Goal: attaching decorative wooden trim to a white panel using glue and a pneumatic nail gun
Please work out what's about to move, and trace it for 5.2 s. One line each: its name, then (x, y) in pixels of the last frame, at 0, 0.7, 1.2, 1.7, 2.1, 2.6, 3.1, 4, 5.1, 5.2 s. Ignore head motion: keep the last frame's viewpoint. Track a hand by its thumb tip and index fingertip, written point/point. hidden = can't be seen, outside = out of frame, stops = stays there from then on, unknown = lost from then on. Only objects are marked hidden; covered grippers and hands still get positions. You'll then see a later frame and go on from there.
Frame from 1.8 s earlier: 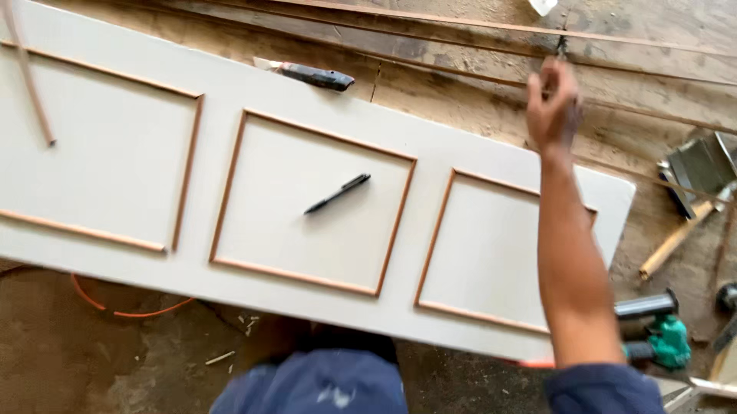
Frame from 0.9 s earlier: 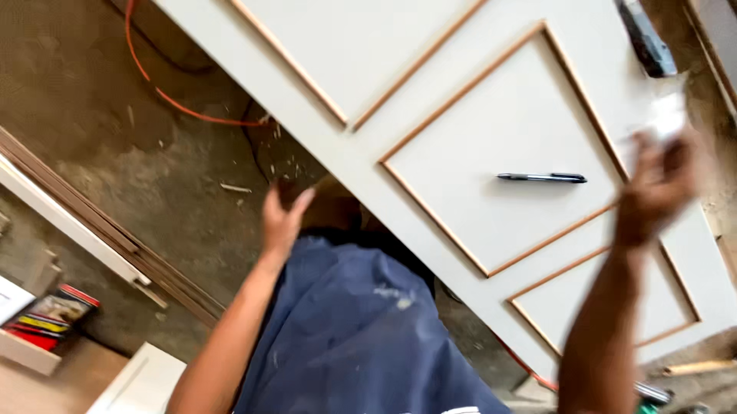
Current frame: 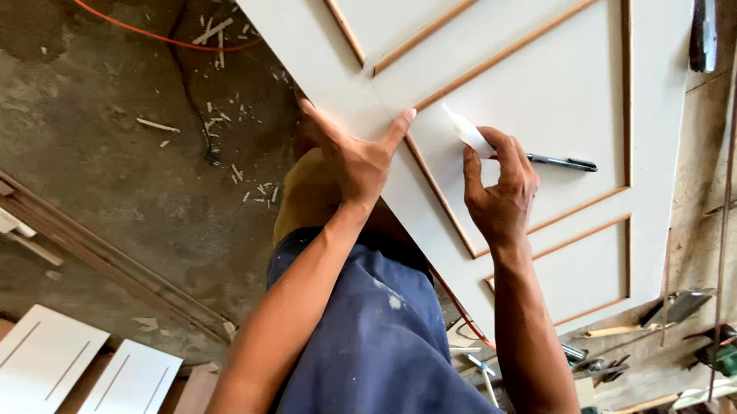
small white glue bottle: (469, 135) (454, 127) (446, 123) (445, 120) (451, 120) (456, 127) (464, 138) (475, 140) (487, 147) (491, 145)
left hand: (408, 120)/(308, 101) (405, 123)/(310, 105) (407, 126)/(308, 106) (406, 125)/(309, 105) (404, 125)/(308, 105) (406, 132)/(309, 108) (407, 134)/(303, 106) (408, 131)/(300, 112) (397, 135)/(311, 103) (396, 135)/(311, 103)

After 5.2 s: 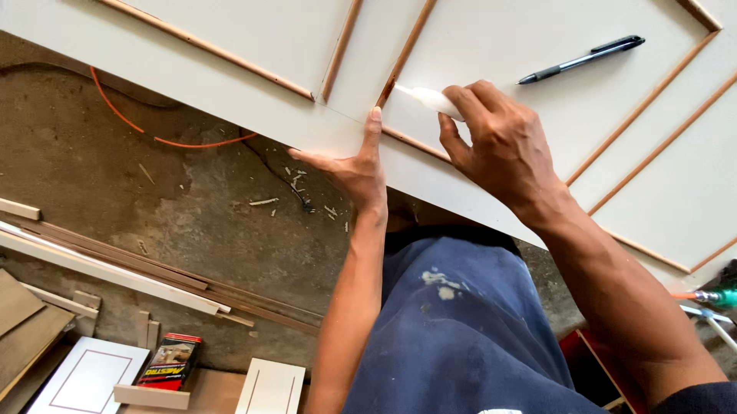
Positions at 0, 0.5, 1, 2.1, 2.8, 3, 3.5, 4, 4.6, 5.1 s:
small white glue bottle: (434, 101) (428, 108) (457, 88) (400, 86) (391, 76) (383, 85) (385, 81) (388, 71) (384, 88) (380, 91)
left hand: (382, 130)/(304, 142) (380, 132)/(302, 143) (377, 119)/(292, 154) (376, 115)/(299, 142) (377, 114)/(302, 139) (378, 114)/(302, 139) (377, 112)/(302, 139) (379, 108)/(302, 138) (382, 107)/(303, 139) (373, 118)/(295, 139)
right hand: (446, 116)/(445, 99) (441, 122)/(437, 104) (452, 107)/(456, 74) (387, 95)/(394, 86) (392, 91)/(407, 86) (388, 93)/(395, 87) (388, 89)/(373, 82) (395, 71)/(373, 75) (397, 77)/(370, 96) (389, 93)/(367, 97)

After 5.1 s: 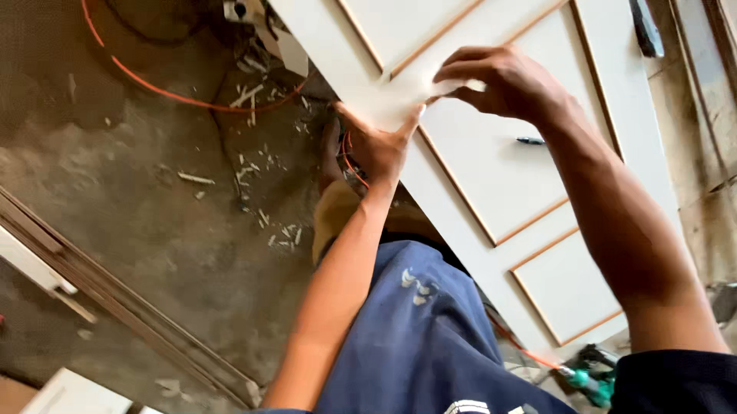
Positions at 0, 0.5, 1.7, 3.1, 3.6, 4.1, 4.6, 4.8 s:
small white glue bottle: (447, 85) (463, 104) (461, 98) (491, 108) (549, 207) (543, 216) (540, 206) (532, 194)
left hand: (421, 108)/(339, 99) (420, 108)/(330, 107) (417, 115)/(336, 103) (418, 121)/(338, 101) (410, 120)/(336, 100) (411, 118)/(329, 99) (400, 118)/(327, 97) (403, 119)/(328, 101)
right hand: (450, 91)/(436, 84) (455, 103)/(460, 100) (447, 105)/(453, 97) (477, 108)/(485, 104) (532, 200)/(544, 197) (527, 211)/(540, 207) (524, 201)/(536, 196) (519, 189)/(531, 185)

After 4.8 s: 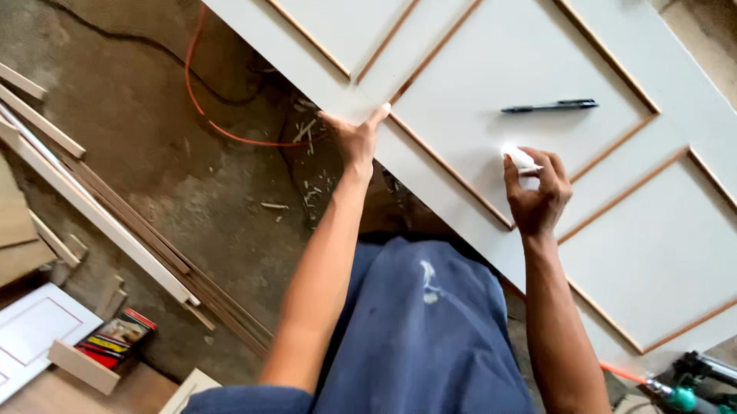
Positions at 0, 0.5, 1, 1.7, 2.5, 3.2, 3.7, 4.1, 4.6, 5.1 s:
small white glue bottle: (519, 160) (513, 153) (522, 167) (557, 152) outside outside outside outside hidden hidden
green pneumatic nail gun: (698, 388) (698, 388) (698, 388) (698, 388) (698, 388) (698, 388) (684, 364) (641, 320) (519, 195) (512, 179)
thin wooden trim strip: (398, 23) (398, 23) (398, 23) (398, 23) (398, 23) (398, 23) (398, 23) (398, 23) outside (417, 5)
left hand: (387, 113)/(325, 113) (388, 111)/(324, 126) (393, 138)/(327, 149) (380, 112)/(311, 118) (379, 104)/(307, 112) (352, 126)/(297, 123) (332, 85)/(332, 75) (399, 29)/outside (376, 28)/outside (378, 41)/outside
right hand: (510, 158)/(521, 151) (506, 154)/(518, 150) (518, 165)/(527, 163) (546, 152)/(560, 147) outside (668, 407)/outside outside/(735, 306) unknown

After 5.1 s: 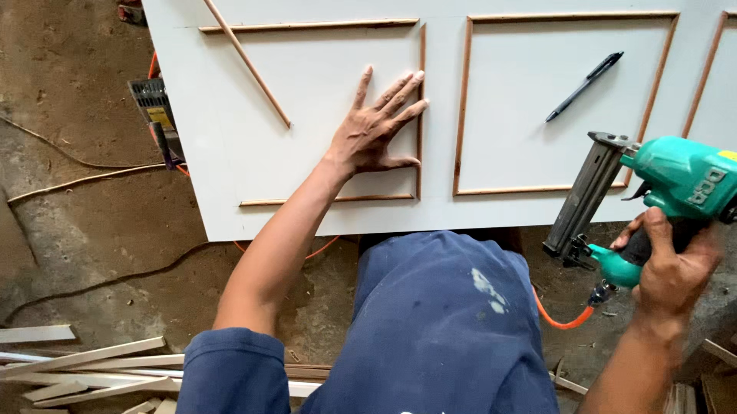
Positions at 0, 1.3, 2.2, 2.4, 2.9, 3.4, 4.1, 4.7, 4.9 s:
green pneumatic nail gun: (654, 198) (654, 204) (648, 201) (650, 199) (641, 179) (608, 150) (566, 115) (577, 131) (582, 129)
right hand: (652, 208)/(656, 217) (650, 211)/(650, 231) (647, 208)/(645, 230) (638, 207)/(643, 218) (625, 190)/(630, 201) (596, 169)/(618, 154) (552, 124)/(575, 135) (562, 141)/(585, 147) (568, 141)/(589, 145)

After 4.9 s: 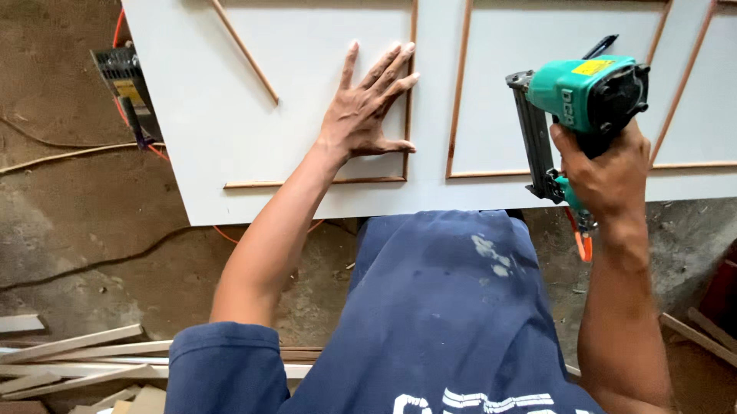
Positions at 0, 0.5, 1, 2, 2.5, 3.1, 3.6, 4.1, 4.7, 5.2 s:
green pneumatic nail gun: (572, 115) (571, 114) (572, 111) (499, 51) (480, 29) (478, 27) (474, 26) (471, 25) (472, 27) (538, 58)
right hand: (558, 126)/(578, 132) (557, 123)/(576, 117) (557, 126)/(578, 118) (482, 66)/(510, 72) (466, 49)/(512, 70) (462, 46)/(511, 64) (460, 45)/(510, 62) (460, 44)/(495, 49) (462, 46)/(501, 54) (517, 68)/(551, 90)

